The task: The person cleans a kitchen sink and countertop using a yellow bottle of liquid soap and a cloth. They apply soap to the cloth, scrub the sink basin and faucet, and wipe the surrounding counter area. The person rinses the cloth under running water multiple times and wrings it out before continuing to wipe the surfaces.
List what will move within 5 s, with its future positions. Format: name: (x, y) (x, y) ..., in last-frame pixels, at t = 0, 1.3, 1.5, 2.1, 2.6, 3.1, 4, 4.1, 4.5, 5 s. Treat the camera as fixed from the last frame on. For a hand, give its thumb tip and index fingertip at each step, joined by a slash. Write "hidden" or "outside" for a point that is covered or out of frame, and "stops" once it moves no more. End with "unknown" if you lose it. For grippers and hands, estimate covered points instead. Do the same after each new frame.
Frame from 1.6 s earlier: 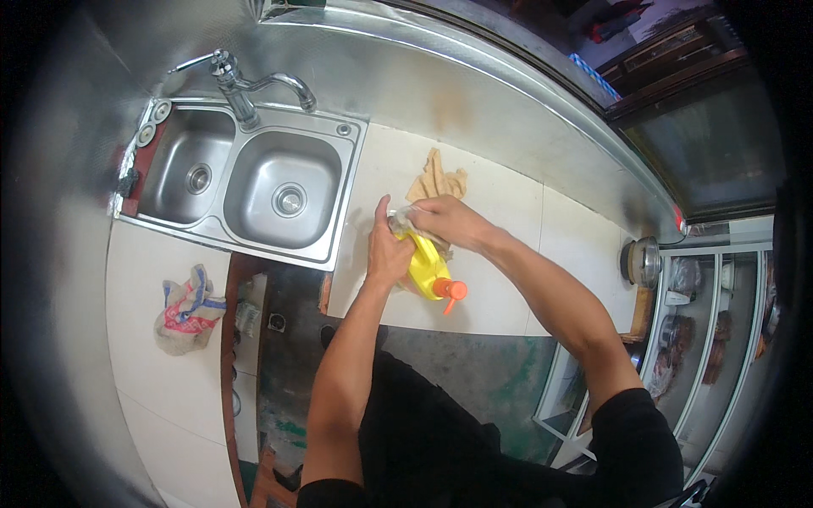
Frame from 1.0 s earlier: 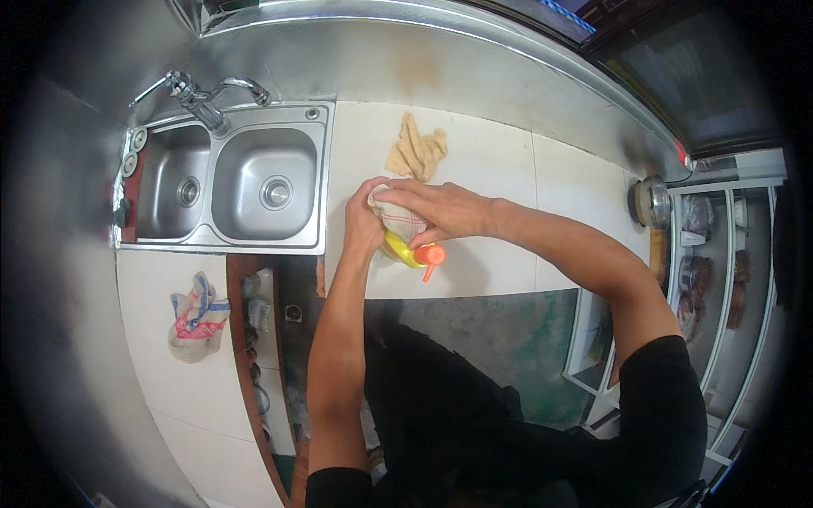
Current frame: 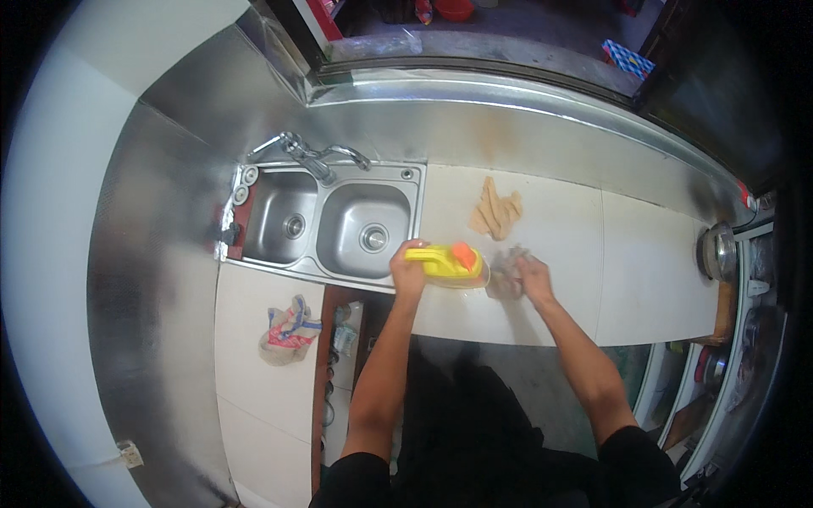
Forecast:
yellow dish soap bottle with orange pump: (447, 264) (373, 228) (369, 229) (365, 234) (345, 228) (345, 228) (345, 228) (345, 228) (357, 225) (355, 240)
gray-beige dishcloth with red stripes: (507, 274) (368, 187) (372, 201) (380, 196) (367, 218) (402, 214) (391, 220) (367, 215) (380, 227) (359, 236)
curved chrome faucet spout: (343, 151) (325, 162) (327, 163) (333, 165) (322, 175) (318, 182) stops
left hand: (420, 251)/(424, 245) (364, 242)/(357, 232) (363, 244)/(354, 233) (358, 249)/(349, 238) (294, 189)/(291, 184) (265, 148)/(271, 142) (275, 166)/(282, 164) (296, 190)/(301, 188) (342, 225)/(349, 222) (354, 249)/(351, 241)
right hand: (519, 258)/(511, 259) (360, 180)/(368, 184) (368, 176)/(370, 187) (378, 176)/(375, 189) (360, 198)/(361, 211) (398, 201)/(397, 213) (379, 210)/(384, 212) (364, 211)/(368, 214) (383, 200)/(381, 214) (360, 226)/(359, 218)

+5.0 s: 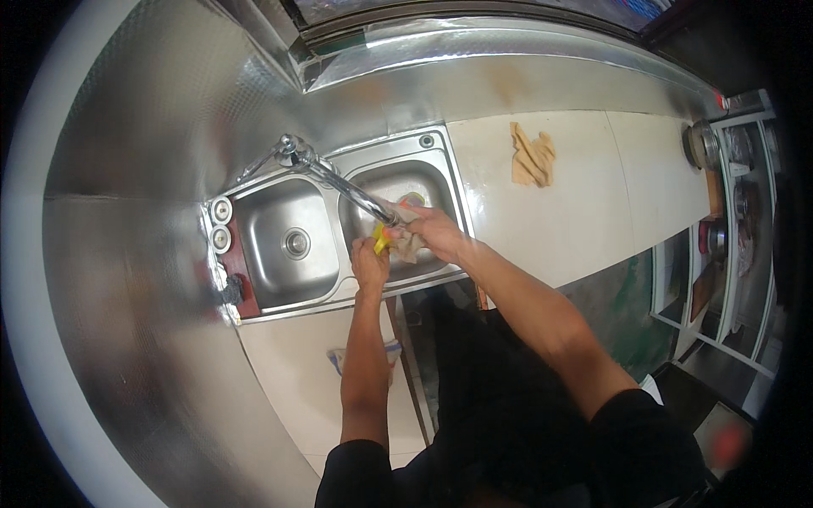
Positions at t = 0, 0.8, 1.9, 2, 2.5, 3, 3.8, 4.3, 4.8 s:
gray-beige dishcloth with red stripes: (406, 236) (455, 235) (409, 231) (407, 229) (409, 225) (406, 226) (411, 224) (405, 216) (423, 228)
left hand: (387, 247)/(378, 240) (369, 226)/(378, 223) (378, 255)/(384, 251) (376, 252)/(383, 248) (379, 248)/(386, 243) (379, 249)/(385, 245) (380, 250)/(385, 244) (371, 233)/(380, 230) (392, 246)/(401, 243)
right hand: (405, 225)/(395, 215) (458, 212)/(456, 218) (403, 237)/(400, 230) (402, 237)/(397, 230) (403, 233)/(399, 229) (401, 238)/(397, 233) (403, 236)/(398, 231) (403, 220)/(403, 217) (415, 234)/(414, 227)

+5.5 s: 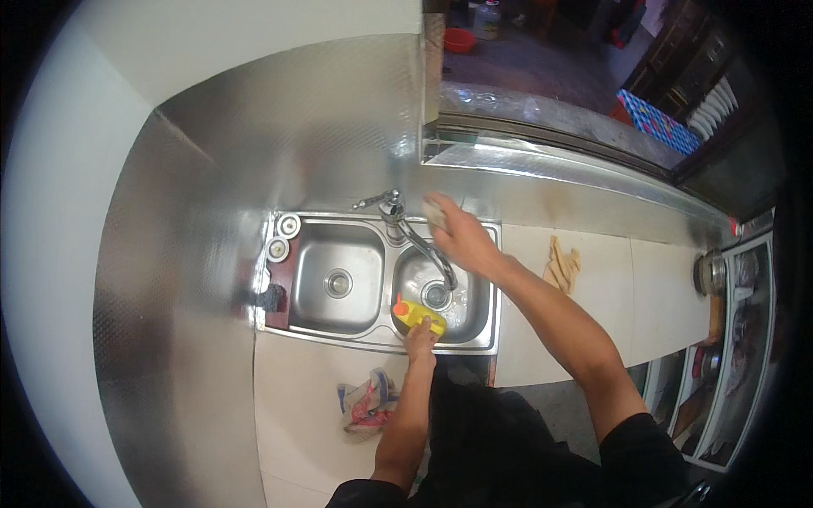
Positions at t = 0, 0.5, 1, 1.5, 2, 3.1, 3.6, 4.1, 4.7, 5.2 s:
yellow dish soap bottle with orange pump: (420, 317) (422, 312) (418, 309) (409, 296) (416, 293) (532, 258) (558, 253) stops
gray-beige dishcloth with red stripes: (434, 215) (436, 231) (478, 299) (471, 292) (466, 293) (466, 318) (466, 305) (466, 292) (445, 293) (438, 296)
left hand: (424, 316)/(426, 319) (426, 319)/(430, 316) (422, 321)/(417, 319) (415, 309)/(404, 305) (425, 307)/(409, 300) (532, 261)/(530, 249) (554, 250)/(557, 236) (385, 274)/(377, 263) (360, 235)/(365, 230) (387, 261)/(378, 259)
right hand: (434, 229)/(429, 199) (442, 222)/(432, 207) (483, 259)/(479, 273) (485, 265)/(468, 277) (477, 272)/(466, 272) (471, 305)/(463, 307) (478, 287)/(470, 286) (475, 279)/(465, 279) (452, 274)/(442, 280) (456, 276)/(444, 281)

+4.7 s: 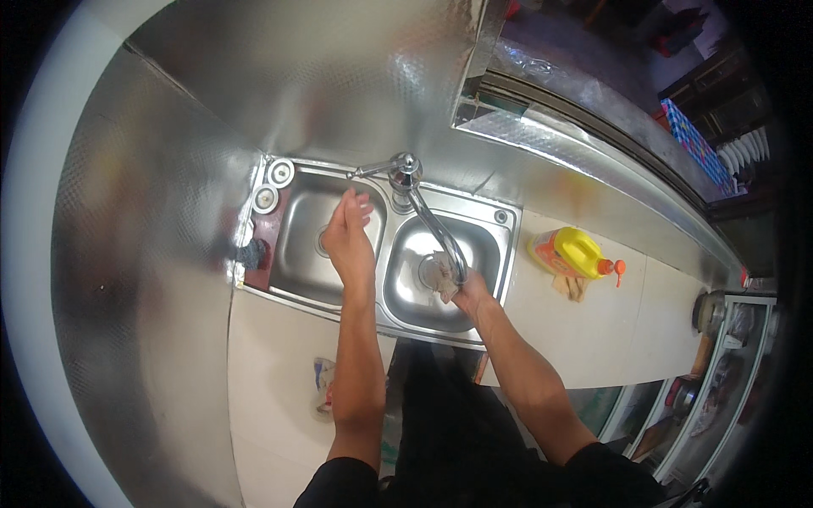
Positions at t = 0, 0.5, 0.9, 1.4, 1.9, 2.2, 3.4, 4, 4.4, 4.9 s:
gray-beige dishcloth with red stripes: (442, 276) (434, 278) (451, 284) (448, 297) (444, 283) hidden hidden hidden hidden hidden
left hand: (353, 203)/(360, 196) (381, 235)/(372, 228) (366, 188)/(347, 166) (437, 281)/(450, 278) (428, 277)/(442, 279) (423, 276)/(439, 280) (419, 279)/(430, 279) (431, 280)/(438, 280) (420, 275)/(433, 277) (426, 276)/(438, 283)
right hand: (454, 256)/(441, 261) (458, 259)/(444, 263) (459, 257)/(443, 264) (448, 279)/(445, 278) (436, 279)/(434, 275) (437, 282)/(430, 281) (426, 284)/(418, 281) (442, 280)/(430, 283) (435, 280)/(429, 279) (447, 278)/(444, 272)

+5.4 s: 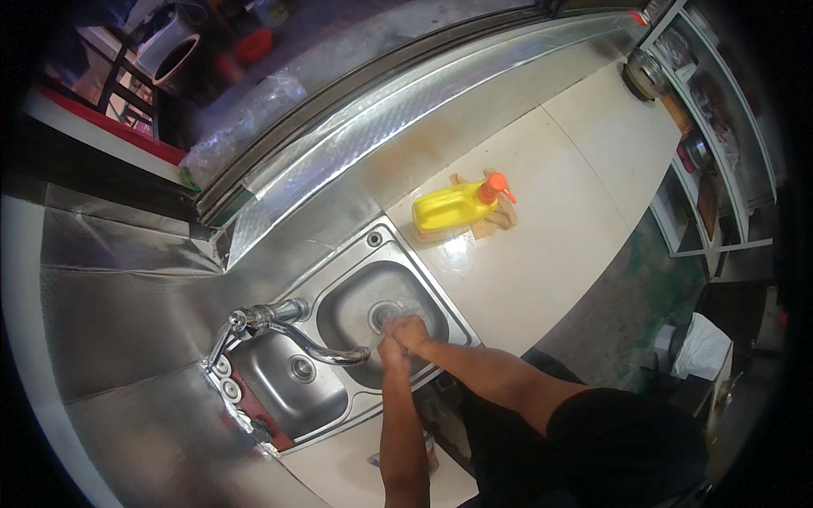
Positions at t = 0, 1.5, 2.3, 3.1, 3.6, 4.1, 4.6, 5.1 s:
gray-beige dishcloth with red stripes: hidden (453, 307) (489, 229) (488, 234) (488, 241) stops
left hand: (383, 325)/(390, 320) (429, 287)/(401, 280) (427, 212)/(403, 197) (433, 205)/(407, 193) (428, 204)/(407, 193) (424, 203)/(406, 195) (426, 204)/(407, 195) (421, 212)/(401, 199)
right hand: (392, 321)/(396, 322) (446, 304)/(446, 306) (479, 220)/(467, 186) (475, 225)/(468, 188) (474, 230)/(466, 191) (474, 230)/(467, 191) (473, 226)/(465, 183) (480, 226)/(477, 185)

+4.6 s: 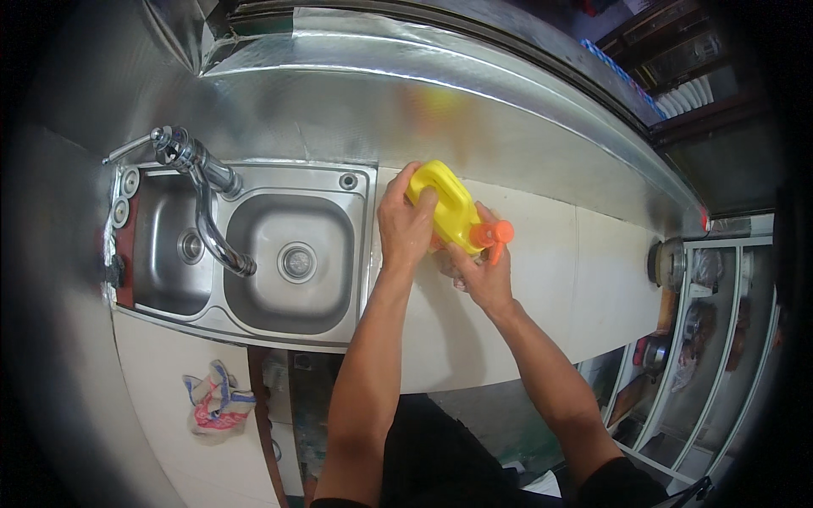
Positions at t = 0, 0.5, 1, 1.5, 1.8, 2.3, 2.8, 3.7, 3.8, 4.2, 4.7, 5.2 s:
yellow dish soap bottle with orange pump: (447, 208) (448, 211) (442, 212) (454, 210) (450, 208) (449, 202) (458, 224) (453, 222) (458, 220) (482, 230) (466, 227) (470, 232)
gray-beige dishcloth with red stripes: (451, 268) (453, 274) (421, 298) (423, 185) (424, 199) (457, 256) (422, 211) (480, 249) (493, 261) (453, 231) (438, 207) (436, 225)
left hand: (428, 187)/(418, 166) (417, 190)/(409, 165) (420, 298)/(424, 285) (429, 202)/(416, 170) (440, 221)/(436, 183) (454, 231)/(461, 195) (420, 228)/(436, 198) (472, 255)/(475, 207) (484, 260)/(487, 213) (446, 217)/(441, 176) (442, 169)/(435, 188) (433, 194)/(435, 197)
right hand: (452, 243)/(477, 201) (458, 249)/(484, 213) (431, 314)/(429, 288) (463, 197)/(460, 177) (459, 193)/(456, 175) (471, 198)/(465, 183) (470, 208)/(463, 190) (486, 200)/(479, 186) (493, 195)/(486, 185) (488, 210)/(481, 200) (483, 220)/(478, 210) (480, 222)/(479, 214)

